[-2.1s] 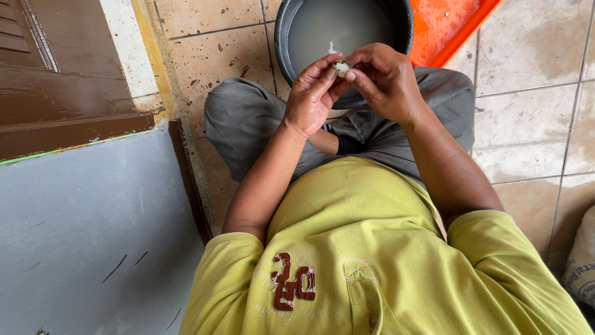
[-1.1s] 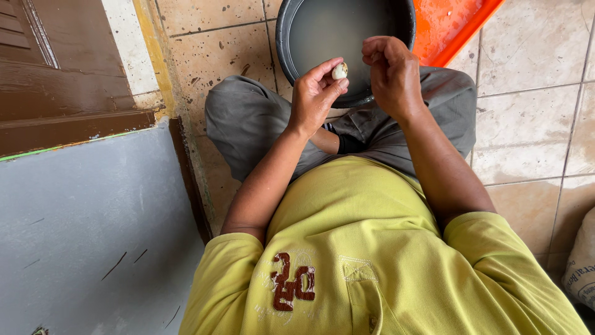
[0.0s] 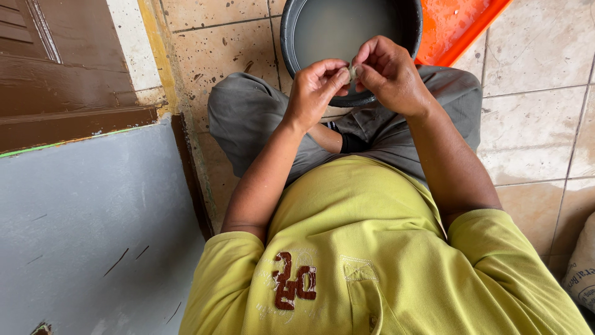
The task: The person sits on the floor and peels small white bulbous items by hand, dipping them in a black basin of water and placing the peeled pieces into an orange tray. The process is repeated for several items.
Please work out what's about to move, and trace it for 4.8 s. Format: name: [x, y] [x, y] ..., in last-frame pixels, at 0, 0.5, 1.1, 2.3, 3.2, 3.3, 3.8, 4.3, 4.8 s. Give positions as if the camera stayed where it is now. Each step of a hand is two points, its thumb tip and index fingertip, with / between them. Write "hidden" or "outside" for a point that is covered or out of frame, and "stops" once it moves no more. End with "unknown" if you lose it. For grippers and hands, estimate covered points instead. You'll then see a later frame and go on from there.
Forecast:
small quail egg: [350, 73] [343, 64] [343, 65] [363, 54] outside stops
left hand: [345, 74]/[351, 63] [331, 62]/[334, 57] [334, 62]/[345, 50] [373, 56]/[373, 10] [323, 65]/[326, 63] [323, 63]/[327, 61] [334, 46]/[334, 37] [334, 46]/[330, 34] [340, 50]/[339, 40]
right hand: [361, 65]/[362, 62] [344, 66]/[344, 58] [358, 58]/[358, 53] [380, 20]/[368, 17] [350, 72]/[346, 65] [349, 77]/[347, 69] [336, 70]/[332, 63] [327, 88]/[330, 78] [330, 89]/[329, 87]

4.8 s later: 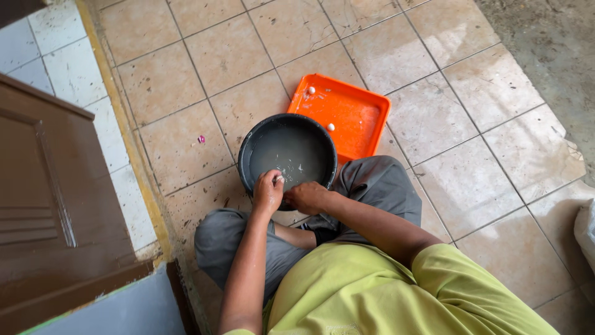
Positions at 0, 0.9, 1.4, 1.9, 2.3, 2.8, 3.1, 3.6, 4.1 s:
small quail egg: [278, 179] [271, 187] [292, 161] [283, 171] [282, 175] [286, 181] [285, 177] [286, 182] [279, 173]
left hand: [283, 175]/[280, 169] [277, 183]/[274, 176] [291, 164]/[289, 154] [287, 176]/[281, 166] [275, 179]/[281, 169] [285, 184]/[285, 176] [279, 182]/[283, 170] [282, 180]/[290, 174] [277, 177]/[277, 165]
right hand: [287, 203]/[286, 202] [282, 199]/[281, 196] [294, 158]/[293, 160] [290, 168]/[291, 163] [296, 162]/[290, 159] [288, 177]/[284, 173] [294, 157]/[288, 156] [288, 178]/[280, 172] [286, 168]/[286, 165]

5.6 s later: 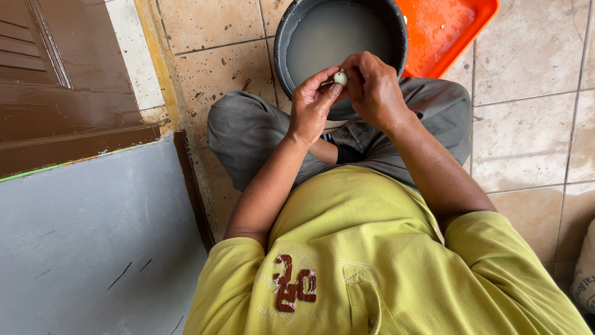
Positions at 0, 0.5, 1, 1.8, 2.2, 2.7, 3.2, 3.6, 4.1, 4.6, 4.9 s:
left hand: [338, 85]/[341, 67] [326, 78]/[330, 68] [351, 93]/[346, 81] [344, 87]/[355, 74] [340, 88]/[344, 70] [327, 81]/[341, 71] [324, 77]/[330, 80] [328, 71]/[334, 75] [334, 70]/[344, 63] [329, 74]/[334, 56] [335, 69]/[341, 57]
right hand: [349, 70]/[349, 66] [358, 65]/[353, 59] [366, 78]/[362, 75] [374, 84]/[375, 81] [379, 70]/[374, 61] [353, 73]/[354, 68] [337, 86]/[337, 75] [340, 84]/[338, 72] [352, 68]/[353, 62] [373, 56]/[363, 47] [349, 67]/[346, 62]

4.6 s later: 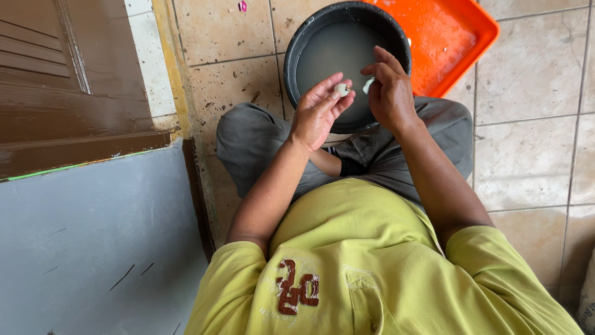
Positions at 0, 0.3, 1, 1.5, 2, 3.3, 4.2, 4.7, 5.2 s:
small quail egg: [341, 89] [342, 91] [345, 98] [342, 98] [454, 61] stops
left hand: [335, 92]/[341, 75] [341, 87]/[347, 76] [353, 85]/[353, 77] [351, 87]/[351, 79] [375, 76]/[371, 53] [339, 76]/[339, 67] [331, 88]/[333, 79] [325, 86]/[326, 78] [323, 81]/[324, 73]
right hand: [377, 77]/[368, 68] [355, 86]/[352, 81] [364, 79]/[362, 71] [361, 82]/[364, 75] [395, 70]/[388, 69] [338, 98]/[334, 91] [328, 116]/[330, 116] [326, 121]/[328, 117] [325, 113]/[325, 109]

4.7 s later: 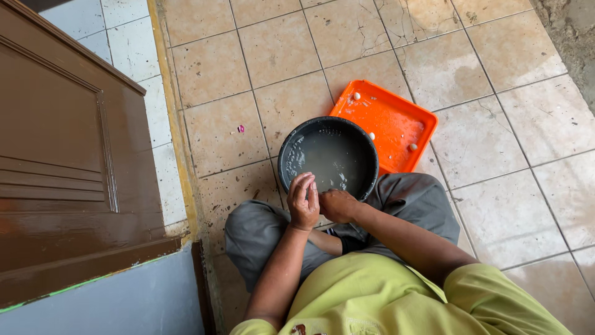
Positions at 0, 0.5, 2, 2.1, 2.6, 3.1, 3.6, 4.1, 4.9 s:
small speckled quail egg: hidden hidden [313, 174] [312, 174] [311, 176] hidden hidden hidden [330, 171]
left hand: [313, 183]/[312, 177] [311, 179]/[311, 173] [319, 171]/[315, 163] [319, 167]/[314, 159] [316, 169]/[313, 163] [315, 172]/[312, 166] [310, 173]/[310, 167] [305, 174]/[306, 169] [331, 177]/[328, 162]
right hand: [319, 210]/[321, 206] [317, 203]/[317, 200] [318, 198]/[320, 196] [319, 198]/[321, 197] [315, 183]/[316, 180] [311, 199]/[312, 197] [312, 203]/[311, 197] [310, 200]/[310, 198] [337, 171]/[337, 168]

